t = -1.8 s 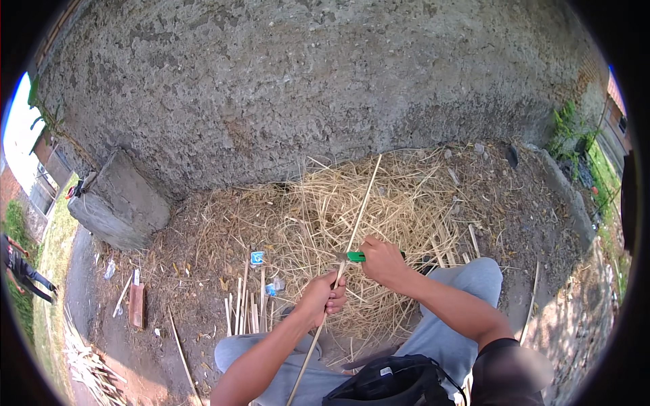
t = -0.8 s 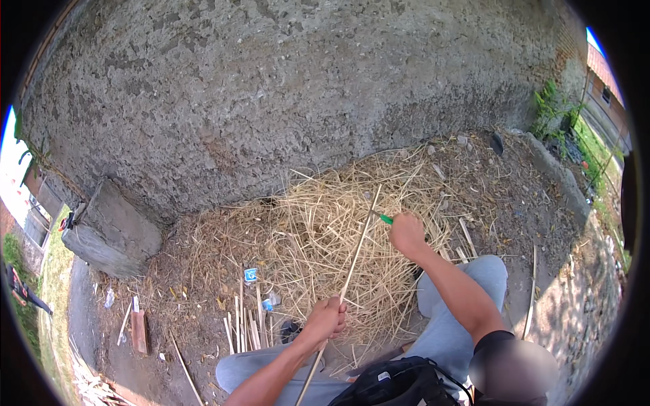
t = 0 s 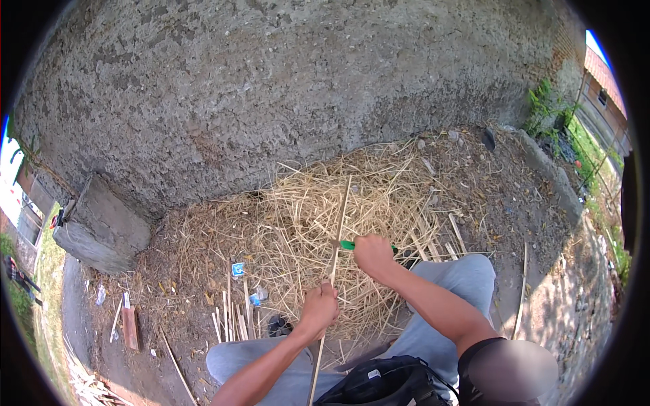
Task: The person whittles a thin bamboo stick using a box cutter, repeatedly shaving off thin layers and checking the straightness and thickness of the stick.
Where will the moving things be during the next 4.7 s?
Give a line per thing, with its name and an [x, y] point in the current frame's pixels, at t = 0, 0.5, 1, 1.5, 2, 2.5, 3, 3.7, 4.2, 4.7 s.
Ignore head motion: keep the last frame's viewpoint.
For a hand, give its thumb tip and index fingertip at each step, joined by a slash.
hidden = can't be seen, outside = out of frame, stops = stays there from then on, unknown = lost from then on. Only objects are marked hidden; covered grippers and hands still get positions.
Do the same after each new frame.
long thin bamboo strip: [332, 281] [329, 299] [321, 293] [210, 228] [379, 107] [415, 121] [418, 129] [429, 149] [423, 149] [430, 140]
green box cutter: [359, 247] [396, 213] [379, 206] [356, 227] [370, 207] [378, 192] [371, 216] [389, 199] [388, 199] [365, 214]
left hand: [331, 285]/[336, 301] [320, 305]/[320, 323] [312, 310]/[302, 317] [280, 235]/[267, 232] [347, 256]/[328, 237] [334, 252]/[319, 239] [325, 244]/[327, 248] [302, 249]/[306, 247] [288, 246]/[288, 248] [331, 248]/[310, 224]
right hand: [365, 243]/[367, 244] [396, 219]/[399, 220] [369, 210]/[375, 202] [341, 236]/[343, 228] [352, 201]/[342, 208] [361, 188]/[354, 200] [355, 206]/[349, 217] [375, 185]/[366, 193] [374, 185]/[364, 192] [350, 207]/[340, 217]

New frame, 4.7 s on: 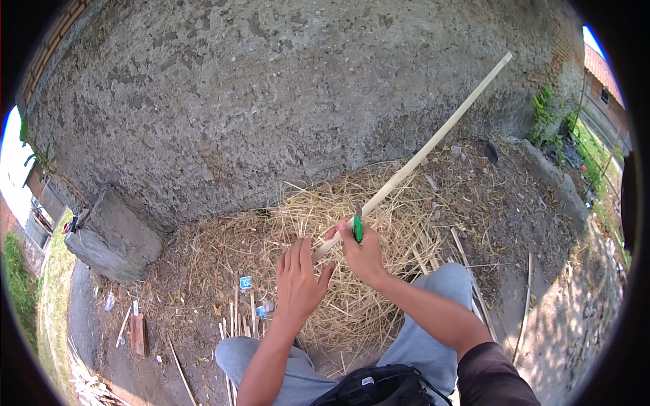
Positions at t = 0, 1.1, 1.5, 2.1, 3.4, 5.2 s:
long thin bamboo strip: [417, 159] [329, 243] [321, 252] [314, 260] [316, 272] [313, 290]
green box cutter: [357, 229] [347, 246] [338, 269] [342, 267] [344, 273] [329, 319]
left hand: [326, 260]/[307, 238] [303, 274]/[293, 280] [303, 284]/[304, 304] [313, 298]/[304, 301] [312, 299]/[310, 312] [299, 324]/[305, 339]
right hand: [344, 223]/[335, 232] [325, 247]/[325, 251] [330, 272]/[339, 267] [344, 265]/[345, 264] [346, 270]/[348, 268] [328, 325]/[333, 321]

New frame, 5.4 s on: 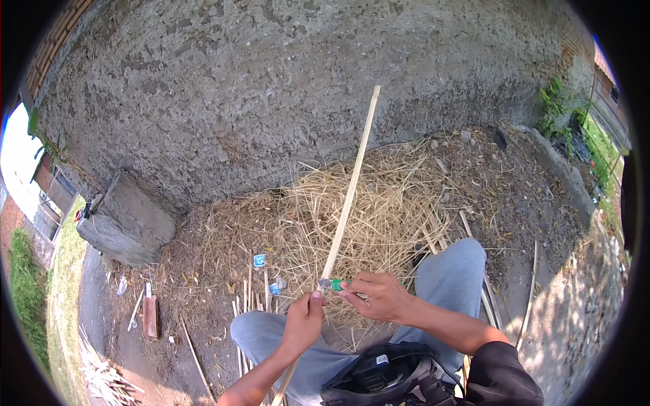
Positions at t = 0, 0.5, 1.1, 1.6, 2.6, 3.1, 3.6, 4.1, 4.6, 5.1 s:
long thin bamboo strip: [331, 259] [330, 257] [329, 263] [331, 265] [333, 271] [318, 263] [328, 254] [337, 264] [341, 273] [336, 278]
green box cutter: [346, 287] [345, 288] [378, 257] [346, 287] [344, 293] [330, 283] [341, 255] [353, 260] [371, 218] [351, 270]
left hand: [317, 294]/[322, 308] [319, 297]/[319, 309] [315, 314]/[314, 328] [335, 322]/[321, 327] [328, 333]/[321, 334] [318, 325]/[311, 327] [329, 297]/[323, 299] [328, 315]/[322, 316] [329, 335]/[323, 336] [319, 355]/[313, 354]
right hand: [347, 297]/[346, 289] [344, 292]/[345, 287] [373, 259]/[380, 260] [348, 290]/[351, 285] [341, 300]/[347, 295] [329, 288]/[333, 283] [339, 260]/[344, 255] [351, 259]/[356, 258] [370, 220]/[376, 222] [348, 270]/[352, 269]

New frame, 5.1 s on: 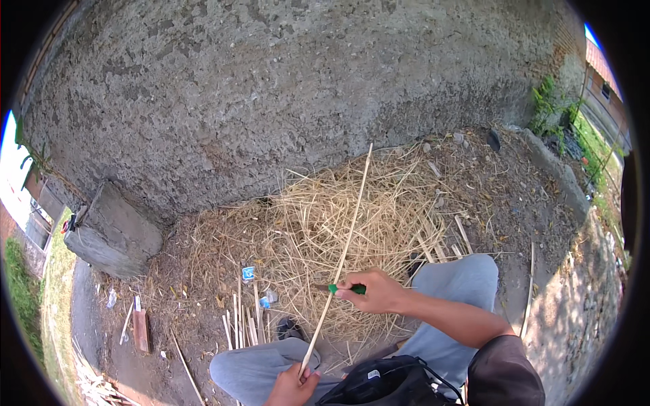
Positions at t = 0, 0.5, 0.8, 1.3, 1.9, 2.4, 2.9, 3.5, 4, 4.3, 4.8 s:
long thin bamboo strip: [330, 296] [328, 305] [319, 295] [327, 322] [306, 305] [328, 289] [319, 293] [341, 300] [322, 273] [320, 279] [329, 286]
green box cutter: [345, 288] [364, 250] [335, 311] [379, 221] [354, 257] [335, 315] [352, 274] [384, 216] [338, 300] [340, 275] [344, 274]
left hand: [315, 377]/[309, 376] [304, 394]/[299, 396] [304, 381]/[297, 381] outside [288, 389]/[285, 391] [302, 341]/[313, 355] [299, 350]/[307, 364] [307, 362]/[313, 376] [307, 319]/[318, 336] [309, 309]/[318, 327] [311, 333]/[318, 349]
right hand: [342, 290]/[347, 287] [360, 258]/[364, 258] [336, 310]/[340, 304] [375, 225]/[380, 227] [349, 257]/[354, 263] [331, 322]/[339, 316] [346, 280]/[352, 278] [373, 226]/[379, 229] [333, 309]/[338, 304] [336, 281]/[340, 276] [343, 278]/[347, 277]

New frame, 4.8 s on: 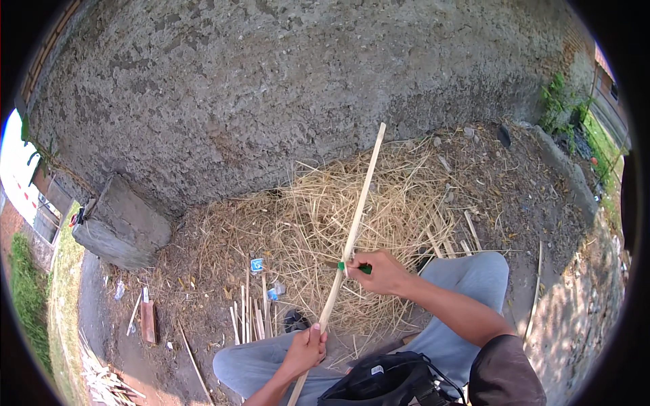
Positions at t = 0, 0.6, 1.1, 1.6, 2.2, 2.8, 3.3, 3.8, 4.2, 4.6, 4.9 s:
long thin bamboo strip: [338, 279] [336, 285] [317, 297] [333, 282] [327, 275] [320, 276] [331, 288] [342, 302] [344, 313] [356, 319] [320, 311]
green box cutter: [353, 267] [357, 261] [373, 231] [348, 286] [345, 285] [339, 281] [353, 250] [374, 234] [398, 218] [418, 216] [399, 220]
left hand: [318, 325]/[325, 342] [322, 328]/[327, 345] [299, 362]/[303, 375] [322, 307]/[326, 320] [334, 329]/[325, 325] [332, 324]/[324, 321] [336, 334]/[328, 332] [330, 369]/[323, 366] [314, 390]/[312, 385] outside outside/[279, 405]
right hand: [352, 270]/[357, 270] [354, 265]/[358, 263] [368, 235]/[376, 239] [342, 293]/[349, 289] [345, 291]/[348, 288] [338, 283]/[342, 279] [346, 260]/[350, 258] [375, 235]/[378, 235] [396, 222]/[400, 225] [408, 222]/[411, 224] [388, 216]/[391, 220]

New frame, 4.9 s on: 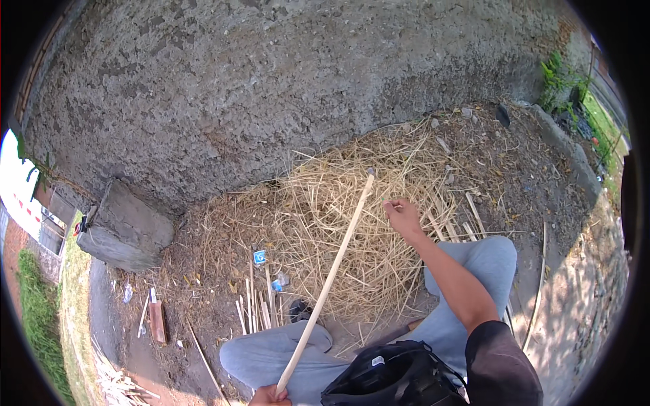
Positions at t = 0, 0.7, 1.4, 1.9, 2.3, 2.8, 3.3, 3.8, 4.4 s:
long thin bamboo strip: [320, 302] [330, 301] [332, 306] [330, 302] [324, 302] [292, 290] [262, 280] [332, 284] [344, 285]
green box cutter: [394, 205] [383, 202] [378, 204] [395, 204] [404, 195] [446, 177] [385, 237] [383, 208] [393, 207]
left hand: [289, 403]/[285, 400] [294, 400]/[289, 400] [297, 401]/[291, 399] [293, 405]/[284, 402] outside/[283, 404] [290, 389]/[286, 393] [282, 380]/[280, 387] [283, 387]/[284, 405] [287, 388]/[283, 405]
right hand: [383, 202]/[387, 206] [379, 205]/[380, 199] [379, 209]/[382, 206] [383, 199]/[381, 204] [395, 179]/[391, 182] [432, 172]/[430, 173] [383, 241]/[388, 238] [375, 188]/[365, 189] [384, 191]/[380, 196]

